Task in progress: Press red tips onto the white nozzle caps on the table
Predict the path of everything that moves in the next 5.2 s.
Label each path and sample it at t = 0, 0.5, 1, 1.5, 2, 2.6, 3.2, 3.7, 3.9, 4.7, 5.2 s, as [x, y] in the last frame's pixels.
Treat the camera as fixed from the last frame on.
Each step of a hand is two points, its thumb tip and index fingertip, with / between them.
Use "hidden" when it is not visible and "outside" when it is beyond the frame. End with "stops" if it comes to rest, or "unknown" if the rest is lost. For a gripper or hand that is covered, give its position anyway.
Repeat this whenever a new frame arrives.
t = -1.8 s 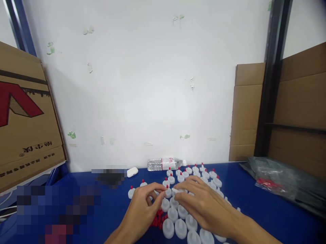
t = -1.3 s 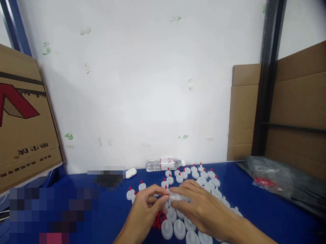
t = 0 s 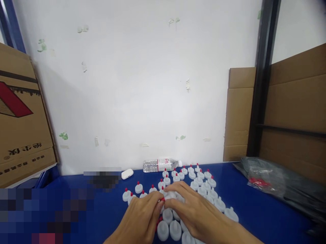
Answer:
white nozzle cap: [171, 197] [174, 181] [174, 181] [173, 184] [170, 187] stops
small red tip: [163, 199] [173, 175] [174, 176] [174, 180] hidden hidden hidden hidden hidden hidden hidden
white nozzle cap: hidden hidden hidden hidden hidden hidden [183, 183] [170, 198] [171, 201] [169, 211] [182, 176]
small red tip: hidden hidden hidden hidden hidden hidden [155, 188] [164, 197] [166, 199] [177, 180] [182, 170]
left hand: [160, 203]/[164, 211] [150, 193]/[157, 196] [149, 191]/[155, 196] [151, 193]/[155, 199] [148, 195]/[153, 200] [150, 208]/[151, 215] [153, 188]/[156, 192] [165, 194]/[166, 198] [166, 196]/[168, 201] [164, 201]/[163, 221] [151, 190]/[146, 205]
right hand: [184, 209]/[165, 209] [180, 194]/[169, 180] [178, 193]/[172, 179] [177, 197]/[171, 183] [187, 175]/[184, 175] [191, 179]/[188, 174] [182, 185]/[178, 185] [174, 209]/[170, 211] [175, 209]/[170, 212] [178, 216]/[170, 226] [186, 178]/[179, 177]

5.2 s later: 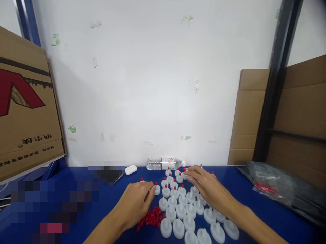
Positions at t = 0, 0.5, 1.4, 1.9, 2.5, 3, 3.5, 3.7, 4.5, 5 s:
white nozzle cap: [185, 176] [187, 182] stops
small red tip: [186, 170] [187, 177] stops
white nozzle cap: hidden hidden hidden hidden [204, 180] [184, 187] [181, 198] [181, 199] [170, 217] [195, 169]
small red tip: hidden hidden hidden hidden [153, 190] [167, 186] [175, 202] [176, 202] [190, 178] [197, 167]
left hand: [155, 186]/[150, 201] [151, 193]/[149, 204] [147, 210]/[147, 214] [145, 206]/[147, 213] [150, 195]/[154, 197] [165, 188]/[166, 190] [176, 203]/[177, 206] [175, 202]/[178, 206] [186, 236]/[181, 233] [160, 183]/[161, 190]
right hand: [190, 178]/[183, 176] [197, 179]/[187, 177] [209, 179]/[210, 174] [209, 178]/[210, 175] [202, 178]/[203, 182] [183, 190]/[180, 190] [179, 200]/[175, 200] [179, 201]/[174, 200] [178, 221]/[172, 224] [196, 169]/[194, 168]

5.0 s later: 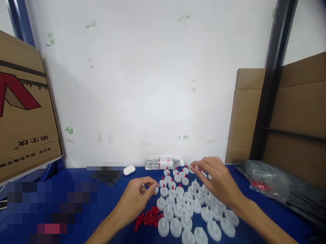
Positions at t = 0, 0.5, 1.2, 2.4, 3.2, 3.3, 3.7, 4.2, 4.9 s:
white nozzle cap: [193, 169] [200, 175] hidden hidden hidden hidden hidden [198, 179] [198, 179]
small red tip: [194, 167] [199, 169] hidden hidden hidden hidden hidden [199, 175] [199, 175]
white nozzle cap: hidden hidden hidden hidden [193, 188] [193, 188] [187, 180] [178, 196] [182, 208]
small red tip: hidden hidden hidden [151, 194] [157, 188] [158, 188] [162, 185] [169, 197] hidden
left hand: [157, 183]/[159, 190] [152, 199]/[154, 203] [154, 206]/[156, 210] [150, 198]/[153, 199] [154, 193]/[162, 192] [154, 193]/[162, 192] [154, 190]/[164, 185] [166, 202]/[173, 200] [169, 210]/[179, 205]
right hand: [193, 169]/[192, 168] [198, 170]/[196, 172] [192, 181]/[196, 189] [197, 182]/[195, 183] [199, 191]/[190, 184] [197, 192]/[190, 185] [191, 184]/[183, 176] [182, 203]/[171, 192] [177, 209]/[180, 205]

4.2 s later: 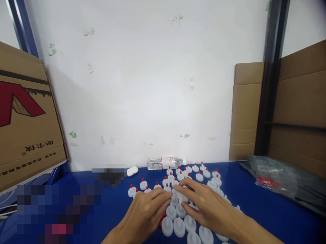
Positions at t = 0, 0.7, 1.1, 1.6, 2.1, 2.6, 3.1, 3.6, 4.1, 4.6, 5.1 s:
white nozzle cap: [180, 194] [186, 206] [185, 205] [180, 207] [183, 193] [201, 173] [204, 172] [206, 173] stops
small red tip: [171, 195] hidden hidden [175, 208] [177, 190] [199, 169] [203, 167] [207, 168] stops
white nozzle cap: hidden hidden hidden hidden hidden hidden hidden [212, 181] [196, 165] [182, 200] [184, 204]
small red tip: hidden hidden hidden hidden hidden hidden hidden [159, 191] [167, 189] [180, 209] [177, 204]
left hand: [168, 200]/[175, 198] [171, 208]/[181, 202] [170, 204]/[179, 200] [169, 205]/[173, 212] [166, 194]/[171, 200] [160, 198]/[161, 205] [159, 201]/[161, 206] [155, 194]/[160, 198] [164, 192]/[170, 190] [179, 211]/[186, 209] [172, 206]/[181, 205]
right hand: [185, 201]/[173, 190] [180, 207]/[182, 203] [178, 215]/[178, 200] [174, 214]/[175, 202] [179, 193]/[178, 190] [196, 172]/[198, 173] [200, 167]/[198, 170] [207, 179]/[210, 176] [199, 166]/[197, 167] [182, 203]/[176, 202] [179, 203]/[177, 202]

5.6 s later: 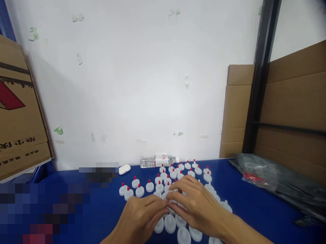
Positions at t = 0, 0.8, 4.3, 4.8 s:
white nozzle cap: [174, 202] [167, 216] [165, 185] [196, 168]
left hand: [166, 207]/[170, 207] [177, 235]/[171, 233] [146, 188]/[147, 194] [142, 209]/[143, 210]
right hand: [171, 202]/[168, 202] [175, 218]/[166, 222] [171, 239]/[162, 238] [195, 167]/[192, 167]

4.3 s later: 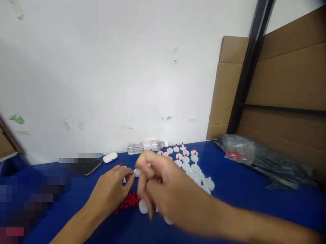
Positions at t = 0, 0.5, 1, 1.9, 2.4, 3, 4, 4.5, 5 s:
white nozzle cap: [149, 169] [182, 150] hidden hidden hidden hidden hidden hidden hidden
white nozzle cap: hidden hidden [185, 166] [184, 167] [178, 149] [160, 172] [158, 187] [153, 193] [152, 199]
small red tip: hidden hidden hidden [130, 193] [140, 173] [145, 172] [153, 184] [159, 175] [165, 166]
left hand: [131, 174]/[133, 179] [127, 195]/[129, 195] [130, 194]/[130, 199] [130, 193]/[128, 195] [140, 174]/[141, 180] [143, 174]/[147, 175] [153, 186]/[157, 189] [155, 203]/[165, 179] [158, 207]/[159, 206]
right hand: [154, 219]/[145, 220] [182, 149]/[179, 150] [183, 166]/[185, 165] [184, 168]/[183, 164] [179, 153]/[174, 147] [163, 179]/[155, 164] [158, 197]/[149, 176] [157, 202]/[151, 198] [152, 210]/[150, 208]

